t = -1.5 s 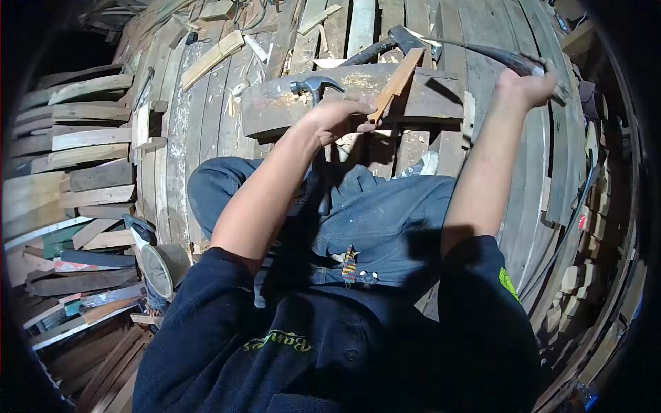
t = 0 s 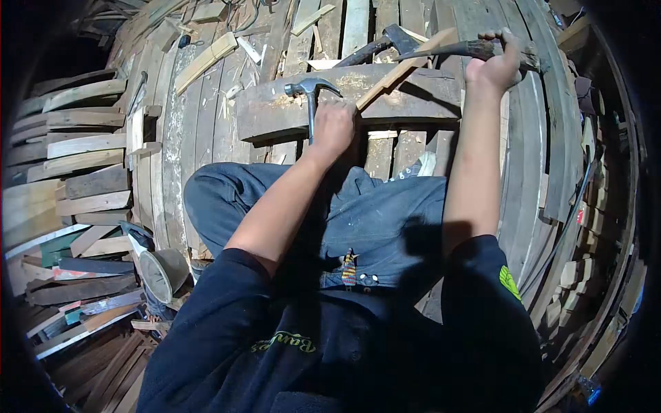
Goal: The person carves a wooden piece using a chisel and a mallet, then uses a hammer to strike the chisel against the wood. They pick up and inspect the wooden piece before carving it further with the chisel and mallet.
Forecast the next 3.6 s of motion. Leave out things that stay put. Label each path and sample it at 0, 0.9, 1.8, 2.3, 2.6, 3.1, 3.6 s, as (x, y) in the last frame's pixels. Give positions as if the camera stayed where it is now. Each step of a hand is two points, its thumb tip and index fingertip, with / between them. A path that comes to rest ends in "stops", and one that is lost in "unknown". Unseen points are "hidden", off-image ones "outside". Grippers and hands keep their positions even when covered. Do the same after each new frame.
light wooden strip: (405, 68) (407, 67) (389, 76) (368, 105) (356, 117) stops
dark machete-like carving blade with wooden handle: (467, 49) (463, 48) (489, 51) (437, 50) (420, 58) (362, 68) (369, 70)
left hand: (349, 114)/(352, 113) (365, 117)/(362, 100) (369, 112)/(375, 117) (362, 180)/(355, 170) (323, 186)/(314, 170) (280, 183)/(272, 169) (282, 183)/(274, 170)
right hand: (506, 33)/(506, 35) (494, 28)/(495, 29) (539, 55)/(532, 53) (493, 21)/(488, 24) (452, 20)/(463, 9) (355, 43)/(366, 19) (363, 35)/(379, 22)

